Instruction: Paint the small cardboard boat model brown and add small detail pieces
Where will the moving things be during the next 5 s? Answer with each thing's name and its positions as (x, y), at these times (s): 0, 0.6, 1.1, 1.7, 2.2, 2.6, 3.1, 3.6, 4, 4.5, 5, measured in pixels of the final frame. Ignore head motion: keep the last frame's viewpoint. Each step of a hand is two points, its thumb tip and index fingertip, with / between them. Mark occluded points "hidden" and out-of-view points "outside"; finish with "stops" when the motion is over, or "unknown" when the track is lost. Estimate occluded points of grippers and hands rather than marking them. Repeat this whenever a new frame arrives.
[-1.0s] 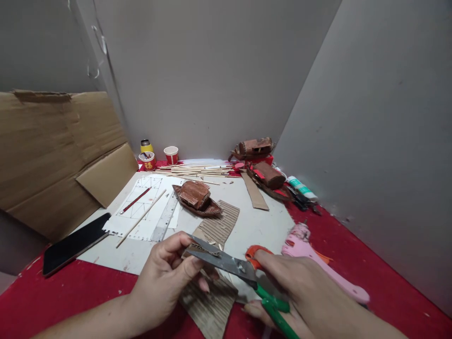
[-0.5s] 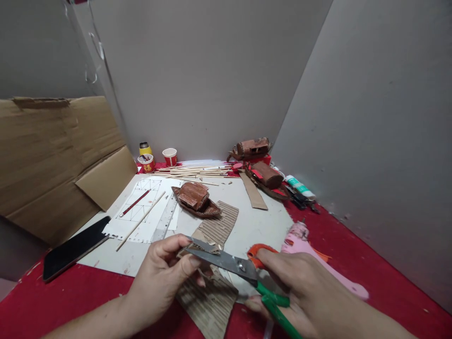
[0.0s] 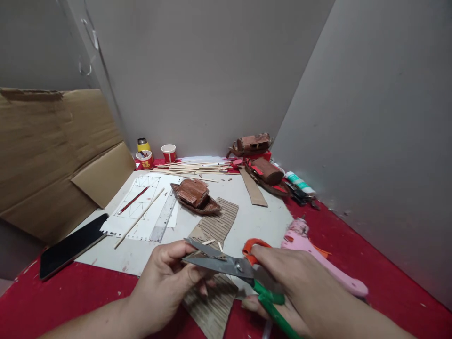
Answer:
small rounded cardboard piece: (198, 256) (197, 257) (188, 252) (185, 246) (187, 247) (186, 248) (186, 252) (177, 247) (183, 253) stops
left hand: (213, 268)/(217, 274) (211, 268)/(217, 276) (198, 257)/(188, 260) (195, 256)/(198, 258) (199, 256)/(195, 256) (199, 252)/(197, 255) (193, 249)/(199, 261) (189, 253)/(188, 251) (196, 264)/(198, 256) (194, 254)/(193, 257) (194, 254)/(192, 256)
right hand: (243, 293)/(260, 281) (246, 296)/(263, 286) (250, 284)/(269, 280) (244, 288)/(261, 277) (241, 292)/(253, 283) (241, 291)/(248, 281) (244, 289)/(257, 280) (245, 289)/(260, 278) (241, 297)/(257, 284) (242, 298)/(253, 282) (244, 297)/(256, 285)

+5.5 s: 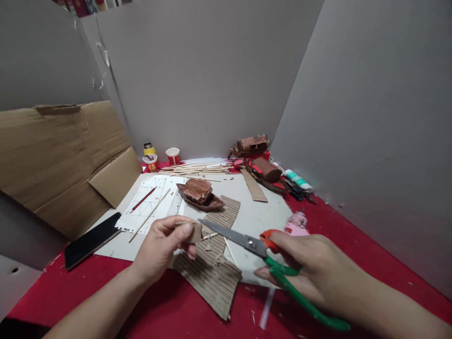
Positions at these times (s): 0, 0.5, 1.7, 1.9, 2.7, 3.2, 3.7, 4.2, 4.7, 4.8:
scissors with orange and green handles: (258, 249) (236, 285) (176, 269) (176, 269) (176, 269) (183, 275) (255, 252) (332, 213) (347, 221) (353, 227)
small rounded cardboard piece: (194, 233) (169, 204) (158, 218) (157, 219) (150, 215) (151, 208) (161, 213) (180, 231) (182, 235) (183, 235)
left hand: (193, 225)/(196, 230) (171, 206)/(164, 201) (157, 217)/(159, 215) (157, 217)/(159, 217) (150, 214)/(149, 212) (153, 211)/(149, 198) (162, 214)/(159, 205) (183, 230)/(179, 222) (186, 236)/(182, 226) (187, 236)/(182, 227)
right hand: (260, 264)/(270, 259) (265, 302)/(266, 297) (205, 193)/(209, 194) (205, 192)/(210, 194) (179, 228)/(174, 225) (213, 288)/(201, 279) (306, 285)/(275, 242) (358, 227)/(355, 214) (376, 243)/(375, 227) (380, 251)/(383, 232)

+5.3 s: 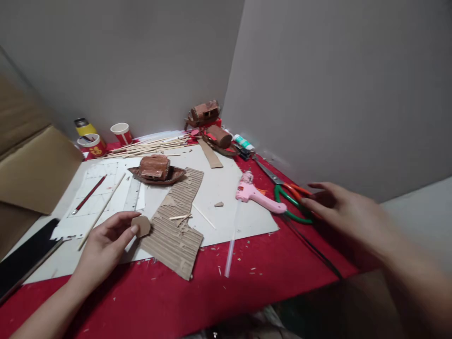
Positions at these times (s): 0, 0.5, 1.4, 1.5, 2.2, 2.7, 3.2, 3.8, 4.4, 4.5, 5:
small rounded cardboard piece: (141, 226) (139, 230) (139, 233) (140, 231) (139, 228) (174, 221) (168, 220) (167, 231) (171, 239) (173, 240) (180, 247)
thin wooden stick piece: (203, 216) (203, 216) (203, 216) (203, 216) (203, 216) (203, 216) (198, 211) (198, 225) (186, 228) (186, 228) (183, 236)
left hand: (143, 225)/(140, 218) (139, 229)/(137, 218) (139, 230)/(140, 219) (139, 229)/(141, 218) (140, 229)/(132, 230) (176, 222)/(164, 215) (167, 221)/(167, 217) (167, 227)/(163, 221) (173, 241)/(165, 232) (175, 241)/(167, 238) (176, 245)/(171, 238)
right hand: (303, 198)/(304, 188) (191, 220)/(189, 222) (187, 211)/(187, 217) (194, 211)/(196, 217) (253, 203)/(256, 205) (265, 210)/(262, 214) (206, 215)/(206, 218) (202, 236)/(205, 236) (193, 236)/(191, 238) (194, 237)/(193, 240) (189, 247)/(184, 253)

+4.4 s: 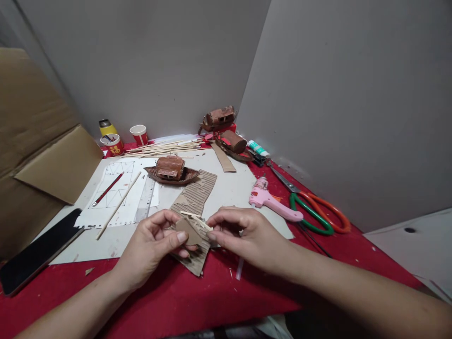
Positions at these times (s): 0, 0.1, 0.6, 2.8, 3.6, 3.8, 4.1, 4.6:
scissors with orange and green handles: (294, 191) (294, 191) (294, 191) (273, 238) (231, 236) stops
small rounded cardboard piece: (188, 233) (190, 234) (197, 241) (183, 226) (176, 225) (175, 223) (177, 223) (181, 228)
thin wooden stick piece: (201, 225) (201, 225) (198, 232) (187, 219) (179, 216) stops
left hand: (191, 234)/(182, 226) (192, 235)/(184, 232) (194, 238)/(188, 232) (181, 224)/(174, 216) (176, 224)/(171, 215) (174, 223)/(171, 214) (175, 223)/(170, 213) (176, 225)/(172, 217)
right hand: (209, 233)/(206, 235) (209, 234)/(208, 237) (204, 243)/(200, 248) (268, 260)/(270, 236) (232, 262)/(241, 244) (233, 258)/(238, 240) (239, 251)/(239, 237) (240, 253)/(244, 242)

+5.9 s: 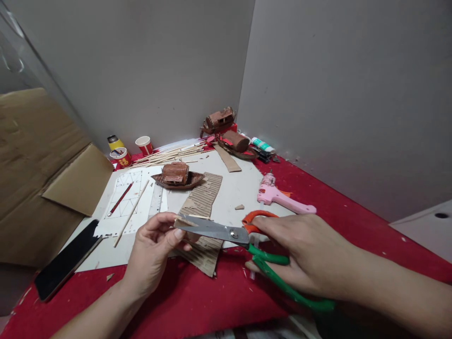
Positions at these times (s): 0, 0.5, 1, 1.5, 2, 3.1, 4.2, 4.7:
scissors with orange and green handles: (243, 237) (243, 238) (244, 238) (246, 241) (251, 244) (316, 211) (245, 211) (246, 216)
small rounded cardboard piece: (186, 229) (187, 229) (191, 230) (197, 236) (198, 240) (191, 232) (178, 222) (180, 224)
thin wooden stick piece: (188, 221) (188, 220) hidden hidden hidden hidden (209, 230) (207, 235)
left hand: (185, 230)/(180, 220) (187, 229)/(181, 221) (187, 228)/(182, 221) (192, 235)/(187, 227) (193, 241)/(189, 230) (189, 229)/(182, 222) (181, 219)/(170, 214) (185, 223)/(172, 216)
right hand: (256, 251)/(254, 239) (253, 251)/(257, 244) (254, 249)/(257, 243) (255, 256)/(258, 243) (260, 258)/(268, 254) (275, 233)/(274, 229) (213, 242)/(222, 236) (213, 247)/(221, 241)

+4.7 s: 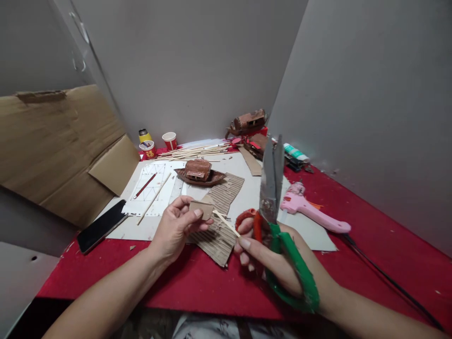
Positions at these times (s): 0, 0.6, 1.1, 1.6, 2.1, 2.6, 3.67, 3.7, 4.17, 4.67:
scissors with orange and green handles: (269, 212) (242, 203) (231, 202) (243, 202) (234, 218) (236, 227) (246, 231) (247, 232) (255, 249) (235, 309)
small rounded cardboard piece: (201, 210) (193, 204) (189, 194) (190, 197) (181, 199) (185, 209) (194, 212) (194, 213) (198, 232) (158, 316)
thin wooden stick piece: (227, 223) (225, 215) (218, 220) (220, 225) stops
left hand: (207, 209)/(194, 203) (195, 201)/(187, 199) (196, 200)/(184, 190) (194, 198)/(187, 192) (186, 199)/(185, 196) (189, 208)/(189, 206) (197, 212)/(193, 212) (197, 212)/(193, 213) (205, 237)/(197, 233) (166, 328)/(164, 312)
right hand: (233, 233)/(239, 232) (235, 227)/(239, 222) (232, 228)/(234, 222) (231, 217)/(240, 222) (231, 237)/(239, 225) (231, 244)/(244, 236) (243, 249)/(253, 240) (244, 250)/(253, 239) (254, 271)/(268, 257) (239, 333)/(252, 314)

